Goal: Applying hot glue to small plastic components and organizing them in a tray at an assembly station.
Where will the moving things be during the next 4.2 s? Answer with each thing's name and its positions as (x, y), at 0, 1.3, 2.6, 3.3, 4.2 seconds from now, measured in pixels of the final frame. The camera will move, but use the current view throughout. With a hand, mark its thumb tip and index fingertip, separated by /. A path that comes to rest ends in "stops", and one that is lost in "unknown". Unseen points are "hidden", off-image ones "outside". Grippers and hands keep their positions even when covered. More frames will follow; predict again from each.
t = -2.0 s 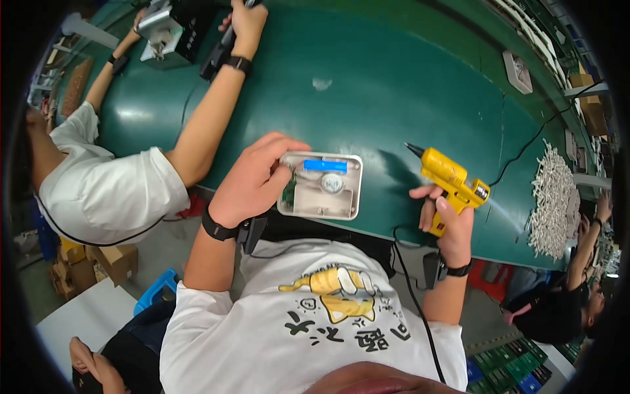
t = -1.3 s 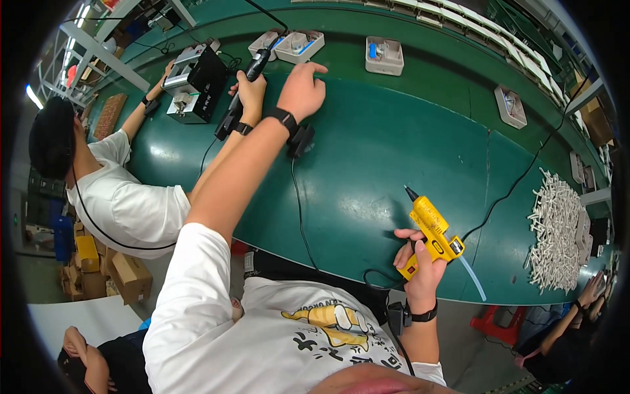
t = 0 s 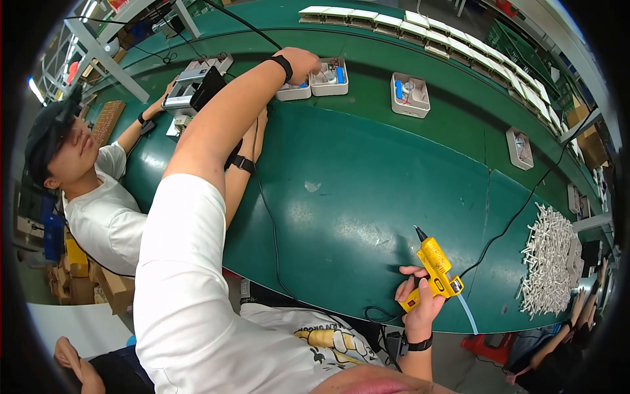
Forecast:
yellow hot glue gun: hidden (443, 256) (381, 266) (319, 263) (360, 261)
white plastic housing with electronics: (292, 87) (287, 278) (294, 275) stops
white plastic housing with electronics: (329, 76) (295, 215) stops
blue cylindrical battery: hidden (303, 244) (282, 245) (253, 255) (295, 252)
blue cylindrical battery: (340, 75) (302, 199) stops
left hand: (302, 71)/(312, 72) (283, 243)/(280, 238) (286, 263)/(281, 248) (257, 266)/(259, 253) (286, 257)/(283, 246)

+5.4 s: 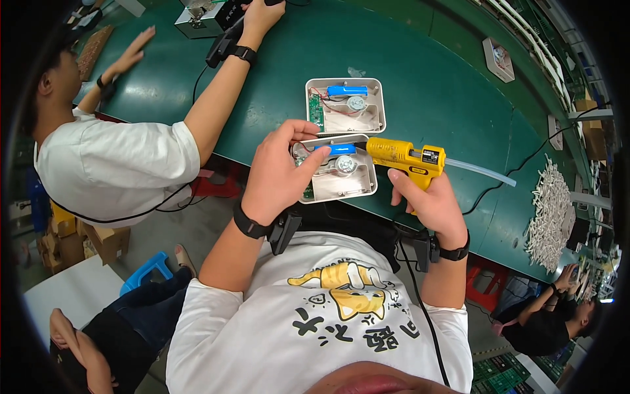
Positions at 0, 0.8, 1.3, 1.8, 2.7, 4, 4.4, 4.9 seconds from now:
yellow hot glue gun: (405, 157) (406, 167) (385, 174) (378, 172) (500, 199) (488, 191) (432, 182) (366, 154)
white plastic housing with electronics: (337, 168) (338, 167) (331, 169) (327, 175) (474, 164) (470, 31) stops
blue cylindrical battery: (338, 150) (342, 150) (336, 152) (336, 152) (453, 136) (461, 22) stops
blue cylindrical battery: (348, 91) (348, 91) (348, 91) (348, 91) (348, 91) (349, 143) (352, 132) (330, 122)
left hand: (324, 152)/(316, 130) (325, 150)/(325, 137) (309, 159)/(327, 132) (305, 169)/(328, 133) (411, 173)/(433, 106) (331, 145)/(321, 140) (335, 150)/(325, 150) (317, 142)/(309, 143)
right hand: (391, 175)/(388, 167) (393, 185)/(393, 177) (369, 204)/(378, 186) (363, 200)/(373, 194) (489, 208)/(485, 199) (479, 206)/(474, 195) (425, 200)/(419, 182) (359, 178)/(365, 162)

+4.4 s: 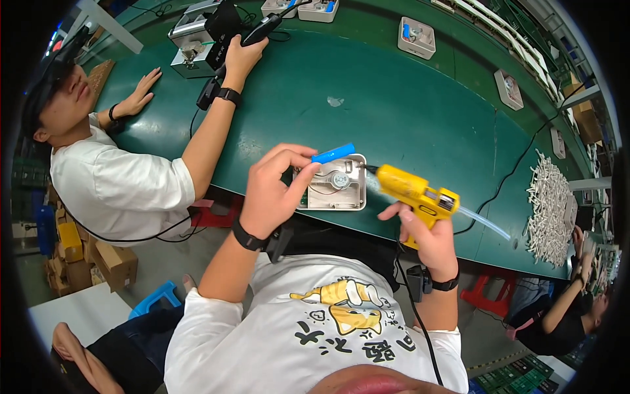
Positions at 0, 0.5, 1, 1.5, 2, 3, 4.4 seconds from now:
yellow hot glue gun: (413, 191) (350, 173) (396, 178) (393, 183) (392, 181) (399, 174) (365, 173)
blue cylindrical battery: (333, 154) (313, 147) (327, 155) (332, 161) (332, 165) (339, 165) (329, 163)
left hand: (319, 172)/(310, 172) (304, 167)/(296, 168) (315, 171)/(305, 170) (317, 171)/(308, 171) (317, 168)/(309, 169) (328, 163)/(330, 154) (310, 169)/(329, 146)
right hand: (408, 210)/(402, 194) (344, 196)/(349, 182) (382, 198)/(383, 188) (381, 201)/(384, 184) (380, 200)/(385, 187) (384, 191)/(384, 185) (358, 190)/(356, 194)

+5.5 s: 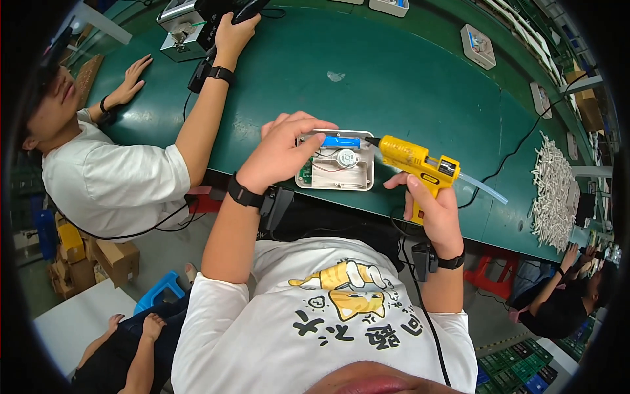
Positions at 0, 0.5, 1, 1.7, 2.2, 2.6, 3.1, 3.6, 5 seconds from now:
yellow hot glue gun: (415, 161) (415, 158) (479, 181) (484, 180) (484, 176) (483, 173) (481, 164) (480, 161) (358, 137)
white plastic housing with electronics: (336, 161) (342, 159) (416, 97) (480, 42) stops
white plastic housing with electronics: outside outside outside outside outside outside (295, 97) (288, 80) (329, 143)
white plastic housing with electronics: (389, 6) (389, 6) (389, 6) (389, 6) (389, 6) outside (327, 46) (303, 44) (303, 44)
blue cylindrical battery: (341, 142) (344, 141) (408, 82) (475, 32) (475, 32) (475, 32) (475, 32) (475, 32) hidden
blue cylindrical battery: hidden hidden outside hidden hidden hidden (313, 80) (287, 65) (305, 87)
blue cylindrical battery: hidden hidden (429, 5) (429, 5) (429, 5) outside (338, 40) (309, 33) (309, 33)
left hand: (319, 138)/(328, 129) (317, 140)/(330, 127) (381, 125)/(379, 73) outside (402, 7)/(404, 4) outside (304, 70)/(308, 63) (286, 126)/(277, 111) (302, 130)/(296, 132)
right hand: (411, 176)/(398, 169) (412, 174)/(399, 174) (470, 198)/(463, 188) (472, 191)/(465, 182) (472, 188)/(466, 181) (471, 181)/(465, 172) (471, 170)/(464, 164) (473, 170)/(464, 164) (354, 153)/(349, 150)

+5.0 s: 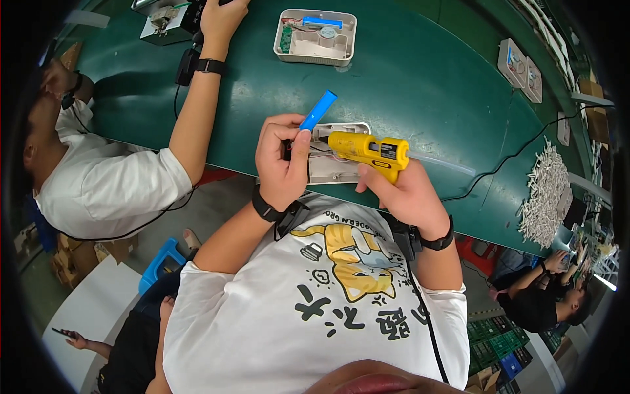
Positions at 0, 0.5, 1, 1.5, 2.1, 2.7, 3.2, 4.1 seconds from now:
yellow hot glue gun: (367, 150) (371, 149) (410, 153) (409, 154) (412, 155) (407, 148) (409, 166) (400, 163)
blue cylindrical battery: (318, 111) (317, 113) (333, 123) (338, 132) (339, 132) (341, 132) (343, 131) hidden
left hand: (308, 134)/(301, 136) (307, 135)/(300, 138) (322, 141)/(311, 144) (327, 141)/(314, 140) (330, 141)/(318, 137) (323, 133)/(333, 123) (324, 132)/(335, 123) unknown
right hand: (362, 170)/(356, 159) (367, 169)/(361, 168) (401, 170)/(397, 172) (401, 168)/(397, 171) (406, 168)/(398, 164) (400, 163)/(393, 162) (399, 181)/(392, 165) (389, 178)/(389, 177)

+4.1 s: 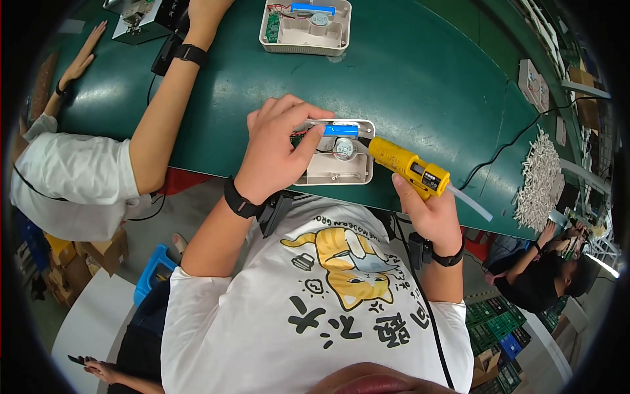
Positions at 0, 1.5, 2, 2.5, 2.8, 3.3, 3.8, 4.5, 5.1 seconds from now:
yellow hot glue gun: (407, 164) (388, 143) (477, 168) (476, 161) (478, 164) (451, 153) (365, 124) (372, 127) (408, 137)
white plastic housing with electronics: hidden (332, 146) (437, 57) outside stops
white plastic housing with electronics: (305, 26) (305, 26) (305, 26) (315, 25) (337, 103) (334, 140) stops
blue cylindrical battery: hidden (330, 125) (420, 41) outside stops
blue cylindrical battery: (312, 9) (312, 9) (312, 9) (315, 9) (335, 80) (333, 112) (310, 86) (317, 87) (325, 100)
right hand: (396, 181)/(395, 178) (383, 161)/(371, 149) (470, 179)/(461, 172) (470, 169)/(460, 163) (472, 171)/(461, 165) (445, 169)/(433, 167) (361, 146)/(355, 145) (368, 145)/(359, 147) (406, 151)/(393, 143)

